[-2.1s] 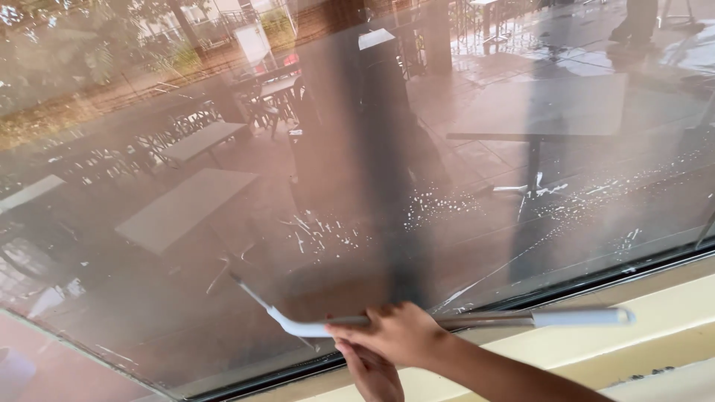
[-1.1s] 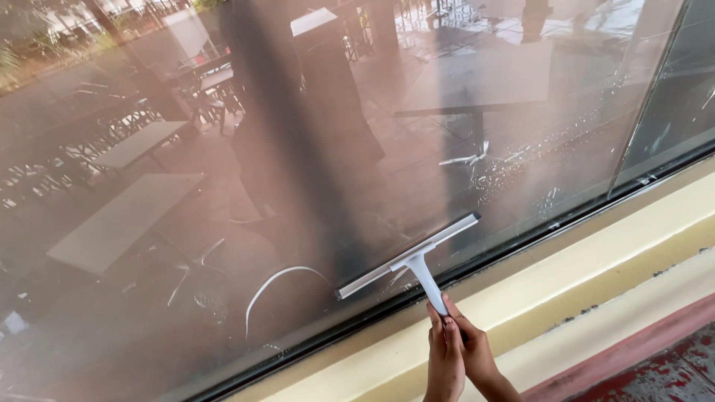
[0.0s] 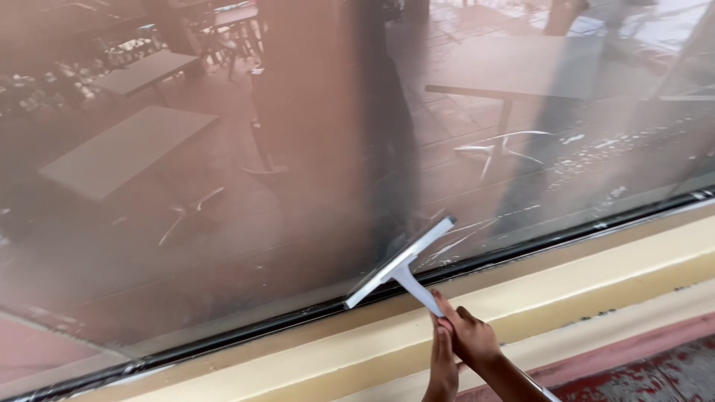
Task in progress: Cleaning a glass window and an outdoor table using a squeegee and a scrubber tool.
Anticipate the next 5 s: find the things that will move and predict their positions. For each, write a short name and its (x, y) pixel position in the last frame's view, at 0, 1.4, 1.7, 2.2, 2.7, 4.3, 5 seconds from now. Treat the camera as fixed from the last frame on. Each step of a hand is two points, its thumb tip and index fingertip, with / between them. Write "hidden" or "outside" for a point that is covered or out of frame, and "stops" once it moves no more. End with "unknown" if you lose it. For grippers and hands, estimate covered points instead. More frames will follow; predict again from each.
white squeegee with metal handle: (416, 288) (533, 258) (469, 225) (595, 193) (564, 266) (559, 241) (714, 152)
left hand: (436, 326)/(431, 310) (556, 328)/(531, 300) (516, 259)/(524, 241) (617, 231)/(587, 214) (596, 332)/(574, 314) (575, 289)/(560, 273) outside
right hand: (438, 322)/(435, 291) (555, 302)/(549, 294) (522, 235)/(535, 216) (591, 219)/(582, 223) (583, 291)/(582, 301) (612, 257)/(608, 240) outside

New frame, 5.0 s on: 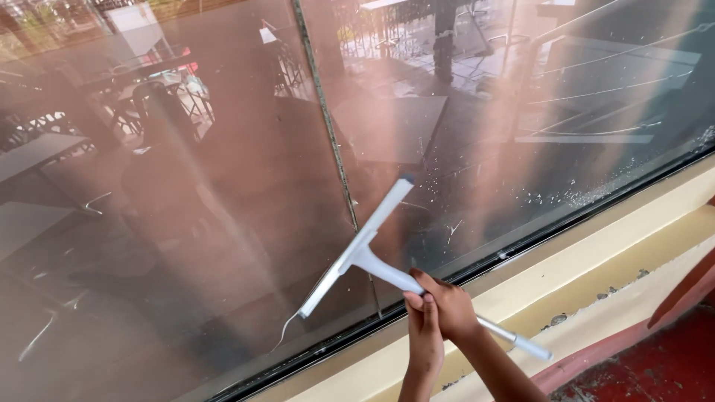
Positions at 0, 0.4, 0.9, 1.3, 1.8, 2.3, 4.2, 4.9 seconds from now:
white squeegee with metal handle: (387, 272) (442, 317) (396, 249) (477, 213) (491, 263) (517, 217) (408, 337) (359, 375)
left hand: (426, 297)/(422, 284) (466, 360)/(453, 353) (450, 264)/(448, 255) (516, 234)/(501, 231) (515, 297)/(500, 294) (550, 252)/(538, 245) (416, 376)/(407, 365) unknown
right hand: (410, 295)/(412, 271) (453, 350)/(447, 349) (429, 260)/(436, 236) (490, 232)/(490, 223) (497, 291)/(490, 294) (530, 248)/(524, 246) (416, 367)/(411, 363) outside/(372, 396)

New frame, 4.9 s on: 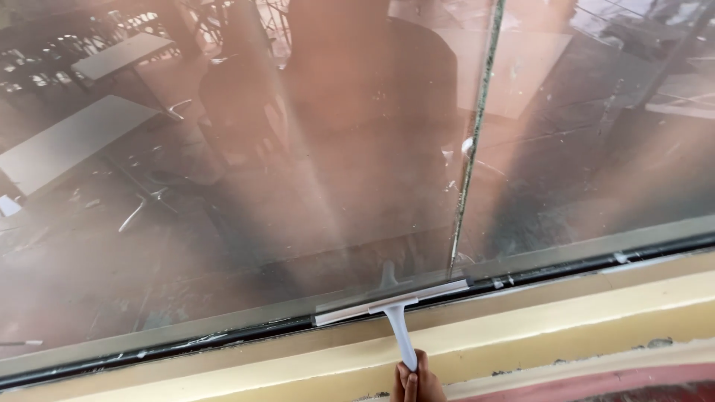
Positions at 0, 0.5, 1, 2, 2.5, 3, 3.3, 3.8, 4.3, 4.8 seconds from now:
white squeegee with metal handle: (401, 332) (507, 330) (651, 324) outside outside outside outside outside outside outside
right hand: (410, 368)/(410, 354) (519, 366)/(516, 348) outside outside outside outside outside outside outside outside

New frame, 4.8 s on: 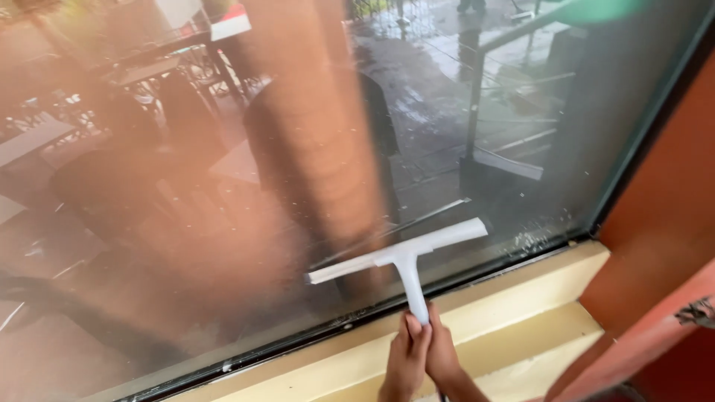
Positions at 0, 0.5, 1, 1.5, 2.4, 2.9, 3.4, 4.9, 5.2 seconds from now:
white squeegee with metal handle: (412, 287) (447, 282) (505, 275) (528, 213) (554, 161) (403, 266) (357, 210) (360, 318) (342, 359)
left hand: (427, 338)/(423, 329) (470, 318)/(466, 305) (525, 307)/(517, 306) (565, 252)/(554, 255) (572, 206)/(549, 204) (418, 307)/(417, 298) (381, 260)/(384, 257) (358, 365)/(361, 353) unknown
right hand: (413, 317)/(412, 312) (456, 313)/(460, 302) (508, 299)/(506, 298) (539, 246)/(538, 249) (537, 197)/(532, 203) (407, 297)/(408, 298) (367, 256)/(380, 243) (360, 343)/(366, 342) (334, 374)/(333, 375)

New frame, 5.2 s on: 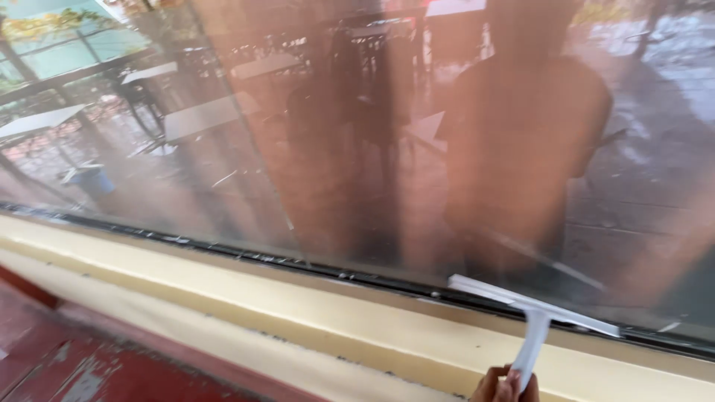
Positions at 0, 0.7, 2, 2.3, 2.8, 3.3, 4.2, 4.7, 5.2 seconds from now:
white squeegee with metal handle: (531, 347) (340, 265) (132, 227) (126, 225) (47, 218) (15, 218) outside outside outside
right hand: (520, 355)/(509, 356) (333, 274)/(315, 276) (115, 239)/(119, 243) (114, 240)/(115, 246) (41, 236)/(50, 236) (5, 232)/(17, 229) outside unknown

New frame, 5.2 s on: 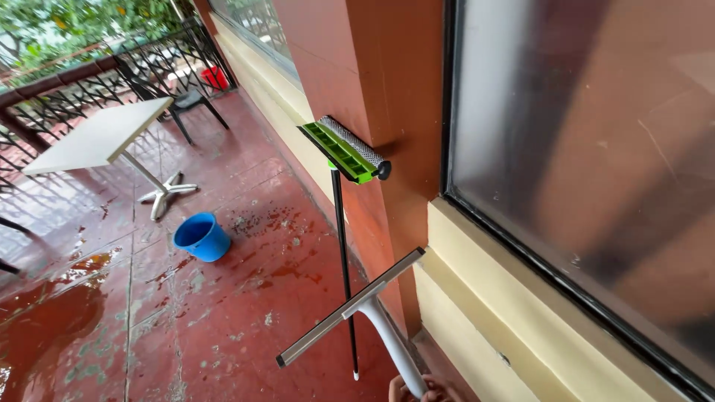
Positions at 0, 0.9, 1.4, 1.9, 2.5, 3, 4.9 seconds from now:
white squeegee with metal handle: (391, 341) (449, 248) (473, 281) (447, 293) (356, 271) (383, 250) outside
right hand: (434, 400)/(426, 382) (441, 264)/(452, 253) (454, 268)/(463, 267) (414, 277)/(405, 279) (370, 270)/(372, 259) (394, 235)/(387, 229) unknown

